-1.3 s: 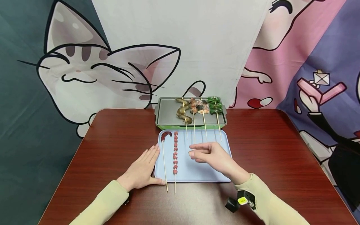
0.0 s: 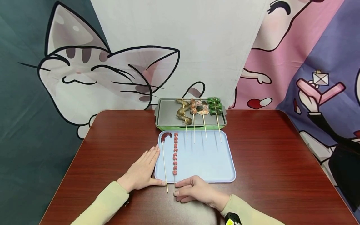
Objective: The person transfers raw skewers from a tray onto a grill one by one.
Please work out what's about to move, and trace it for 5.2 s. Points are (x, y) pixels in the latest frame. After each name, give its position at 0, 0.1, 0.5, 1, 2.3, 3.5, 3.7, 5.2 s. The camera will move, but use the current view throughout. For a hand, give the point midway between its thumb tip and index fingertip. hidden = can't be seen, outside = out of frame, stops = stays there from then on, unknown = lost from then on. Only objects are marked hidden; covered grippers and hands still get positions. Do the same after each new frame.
skewer of small red meat pieces: (175, 160) (175, 160) (175, 160) (172, 160) (175, 161) (169, 146) (170, 136) (174, 117)
right hand: (174, 192) (173, 192) (172, 190) (172, 187) (171, 183) (171, 172) (172, 162) (173, 133)

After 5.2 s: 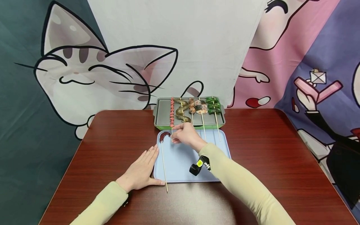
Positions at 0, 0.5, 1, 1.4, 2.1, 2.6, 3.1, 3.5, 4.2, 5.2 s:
dark red octopus tentacle skewer: (163, 158) (163, 158) (163, 158) (163, 158) (163, 158) (163, 158) (162, 157) (160, 154) (163, 119) (161, 117)
right hand: (171, 133) (173, 130) (174, 141) (170, 157) (164, 171) (163, 172) (164, 172) (164, 171) (165, 135) (160, 126)

